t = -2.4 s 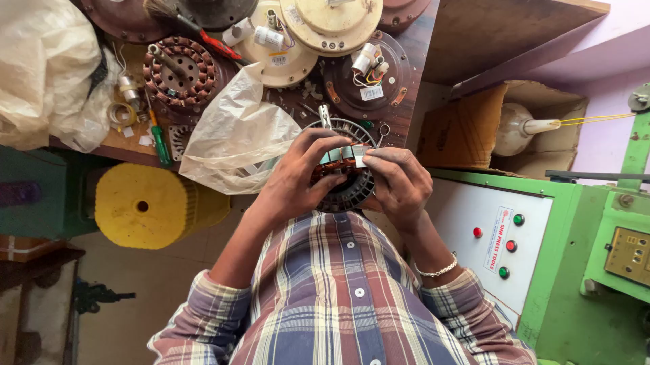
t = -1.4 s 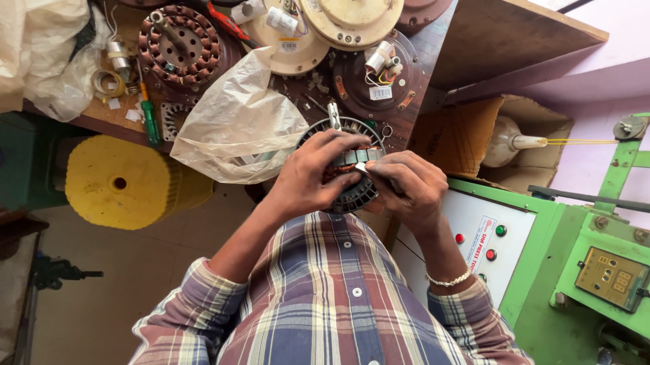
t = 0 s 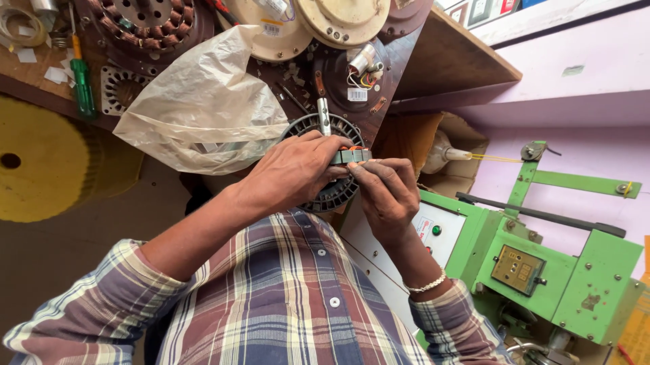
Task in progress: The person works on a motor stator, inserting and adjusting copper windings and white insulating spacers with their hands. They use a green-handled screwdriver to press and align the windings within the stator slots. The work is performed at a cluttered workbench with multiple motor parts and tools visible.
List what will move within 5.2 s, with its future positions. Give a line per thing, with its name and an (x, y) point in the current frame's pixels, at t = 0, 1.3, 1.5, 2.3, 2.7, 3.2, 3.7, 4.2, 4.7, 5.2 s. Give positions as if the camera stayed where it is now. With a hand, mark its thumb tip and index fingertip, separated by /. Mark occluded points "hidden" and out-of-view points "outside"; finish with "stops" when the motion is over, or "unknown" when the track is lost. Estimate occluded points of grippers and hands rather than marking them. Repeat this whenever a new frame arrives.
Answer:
copper-wound stator with steel shaft: (340, 158) (331, 173) (329, 172) (334, 153) (330, 146) (332, 150) (326, 152) (314, 143) stops
translucent plastic bag: (203, 112) (203, 112) (203, 112) (203, 112) (203, 112) (203, 112) (203, 112) (202, 83) (169, 105) (209, 107)
left hand: (347, 174)/(347, 142) (350, 199)/(344, 171) (349, 197)/(342, 171) (344, 168)/(366, 132) (345, 161)/(366, 120) (340, 160)/(365, 130) (334, 170)/(349, 136) (204, 140)/(195, 140) (199, 116)/(182, 94) (234, 152)/(236, 151)
right hand: (357, 173)/(353, 163) (347, 202)/(357, 172) (349, 200)/(356, 171) (352, 173)/(371, 140) (353, 173)/(360, 152) (372, 168)/(363, 157) (353, 170)/(355, 157) (400, 170)/(399, 157) unknown

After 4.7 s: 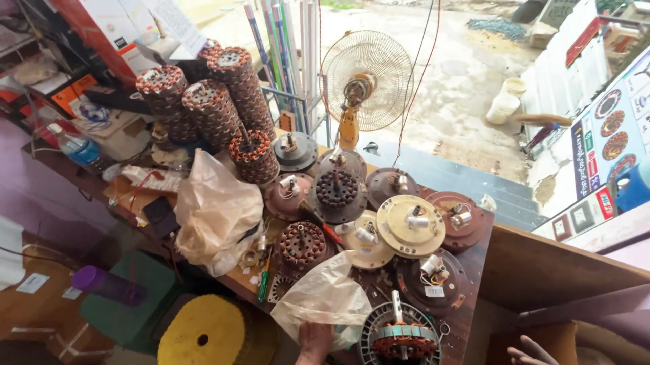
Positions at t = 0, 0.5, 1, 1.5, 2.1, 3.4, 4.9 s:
translucent plastic bag: (323, 301) (346, 303) stops
small white insulating spacer: hidden (356, 348) outside hidden hidden hidden (446, 355)
left hand: (338, 311)/(330, 294) (357, 344)/(359, 343) outside outside outside outside (443, 356)/(441, 353)

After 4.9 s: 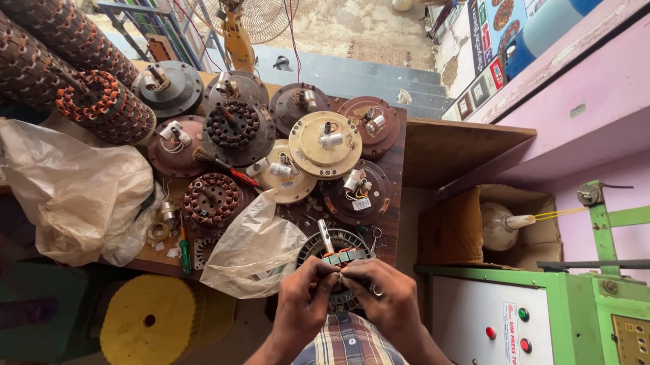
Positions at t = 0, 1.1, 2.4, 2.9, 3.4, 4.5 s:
small white insulating spacer: (339, 274) (349, 314) (350, 275) (346, 272) (344, 275) (349, 271)
left hand: (337, 275)/(335, 273) (346, 324)/(346, 304) (338, 281)/(343, 249) (341, 280)/(339, 241) (340, 279)/(343, 255) (341, 279)/(341, 249)
right hand: (344, 283)/(348, 270) (358, 309)/(358, 308) (358, 282)/(356, 269) (351, 279)/(353, 269) (353, 284)/(351, 272) (354, 275)/(357, 267)

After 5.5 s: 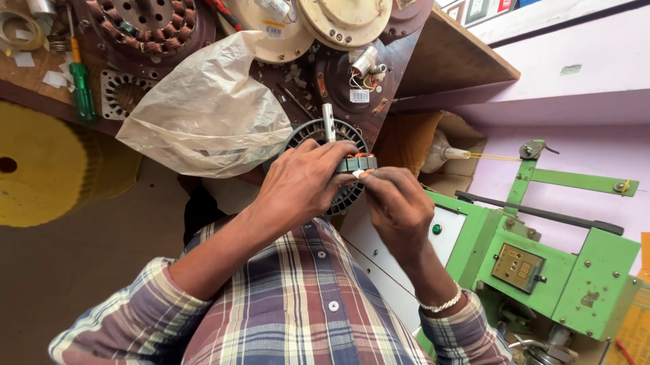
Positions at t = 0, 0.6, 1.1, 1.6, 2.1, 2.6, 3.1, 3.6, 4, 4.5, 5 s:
copper-wound stator with steel shaft: (343, 164) (342, 163) (346, 166) (349, 167) (348, 166) (345, 166) (343, 164) (335, 178) (332, 178) (332, 179) (339, 175)
small white insulating spacer: (357, 173) (362, 174) (362, 176) (363, 176) (362, 175) (358, 175) (360, 176) (350, 192) hidden hidden hidden
left hand: (348, 179)/(352, 147) (351, 176)/(354, 138) (352, 182)/(360, 148) (355, 181)/(354, 155) (357, 182)/(357, 150) (340, 179)/(344, 157) (355, 190)/(353, 142) (353, 197)/(337, 165) (349, 207)/(333, 178) (349, 204)/(332, 181) (350, 192)/(349, 172)
right hand: (366, 182)/(367, 174) (368, 181)/(376, 175) (367, 190)/(372, 174) (366, 184)/(367, 174) (360, 187)/(365, 176) (366, 187)/(361, 175) (360, 179)/(371, 153) (353, 200)/(358, 163) (352, 207)/(355, 173) (352, 206)/(354, 173) (361, 189)/(374, 156)

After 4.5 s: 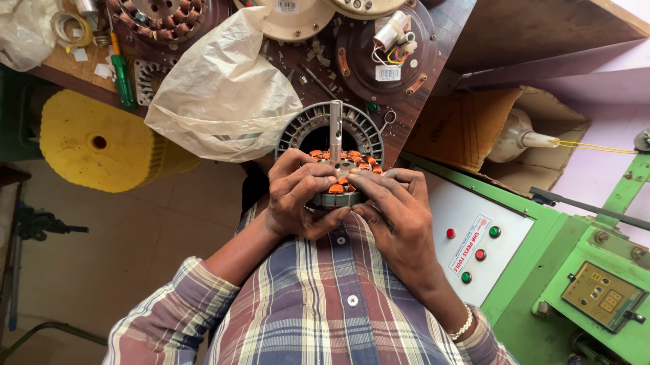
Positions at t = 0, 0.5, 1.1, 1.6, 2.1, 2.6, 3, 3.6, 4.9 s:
copper-wound stator with steel shaft: (337, 177) (343, 174) (349, 162) (349, 157) (344, 159) (348, 160) (358, 156) stops
translucent plastic bag: (222, 96) (222, 96) (222, 96) (222, 96) (222, 96) (222, 96) (227, 100) (236, 95) (252, 97)
left hand: (350, 207)/(331, 181) (351, 195)/(346, 174) (352, 178)/(357, 142) (344, 178)/(357, 143) (331, 176)/(350, 171) (338, 180)/(333, 171) (213, 143)/(207, 137) (244, 109)/(247, 106) (261, 122)/(260, 115)
right hand: (352, 209)/(353, 174) (363, 192)/(379, 156) (374, 185)/(389, 147) (362, 191)/(371, 167) (368, 184)/(367, 168) (369, 180)/(370, 169) (413, 168)/(409, 161) (401, 183)/(395, 174) (388, 238)/(384, 228)

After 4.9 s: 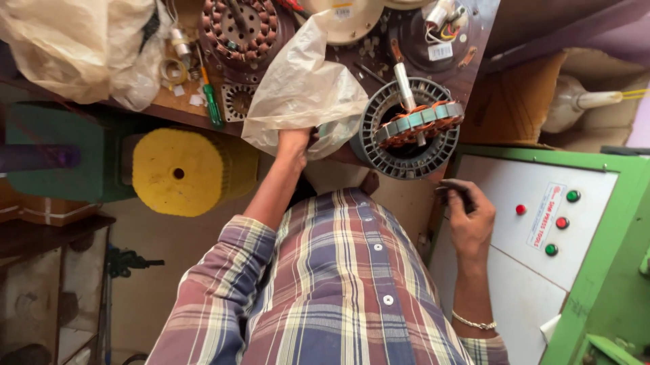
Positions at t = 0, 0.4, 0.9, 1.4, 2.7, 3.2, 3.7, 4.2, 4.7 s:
translucent plastic bag: (303, 95) (301, 90) (349, 38) stops
small white insulating spacer: hidden hidden (392, 167) (399, 177) (420, 133) (418, 141) (429, 144) (426, 161) (420, 158)
left hand: (313, 117)/(311, 112) (318, 139)/(297, 122) (385, 171)/(377, 124) (394, 181)/(383, 141) (414, 145)/(414, 131) (413, 142)/(416, 132) (421, 151)/(419, 143) (413, 167)/(410, 166) (411, 160)/(407, 158)
right hand: (451, 193)/(446, 185) (459, 186)/(451, 180) (397, 175)/(395, 155) (404, 185)/(406, 174) (433, 127)/(435, 122) (424, 140)/(429, 131) (430, 154)/(443, 140) (441, 172)/(453, 155) (433, 160)/(433, 152)

